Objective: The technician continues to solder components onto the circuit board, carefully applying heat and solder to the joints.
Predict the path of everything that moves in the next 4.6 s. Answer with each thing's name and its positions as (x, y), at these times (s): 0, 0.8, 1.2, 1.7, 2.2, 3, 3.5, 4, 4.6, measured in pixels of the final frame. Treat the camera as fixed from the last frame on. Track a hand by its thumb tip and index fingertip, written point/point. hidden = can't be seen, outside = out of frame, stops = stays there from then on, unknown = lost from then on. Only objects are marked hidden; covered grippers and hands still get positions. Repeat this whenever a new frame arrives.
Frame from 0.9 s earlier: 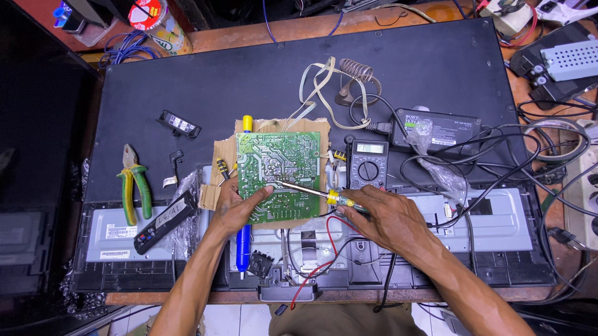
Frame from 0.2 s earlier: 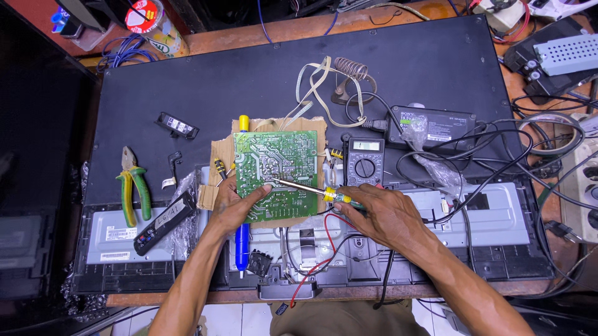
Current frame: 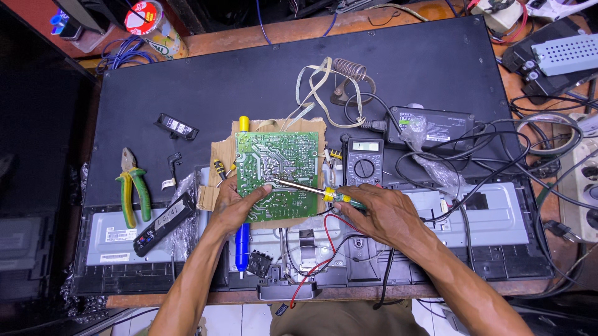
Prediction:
green circuit board: (278, 176) (277, 175) (273, 177) (272, 179) (272, 179) (271, 179) (270, 180) (269, 176) (266, 185)
left hand: (261, 189)/(258, 187) (254, 181)/(253, 178) (243, 178)/(244, 179) (255, 174)/(254, 176) (257, 170)/(258, 177) (256, 171)/(257, 178) (257, 172)/(257, 178) (246, 172)/(235, 164) (232, 232)/(226, 211)

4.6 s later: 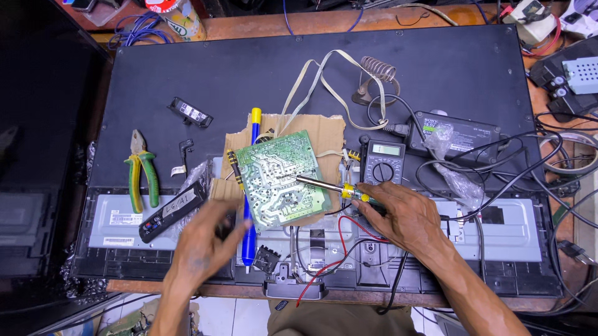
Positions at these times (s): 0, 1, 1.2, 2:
soldering iron with yellow and green handle: (352, 192) (340, 200) stops
left hand: (249, 227)/(242, 204) (240, 204)/(248, 200) (249, 194)/(260, 190) (252, 197)/(262, 191)
right hand: (358, 204)/(359, 185) (346, 211)/(346, 197) (347, 211)/(346, 197) (343, 208)/(342, 194)

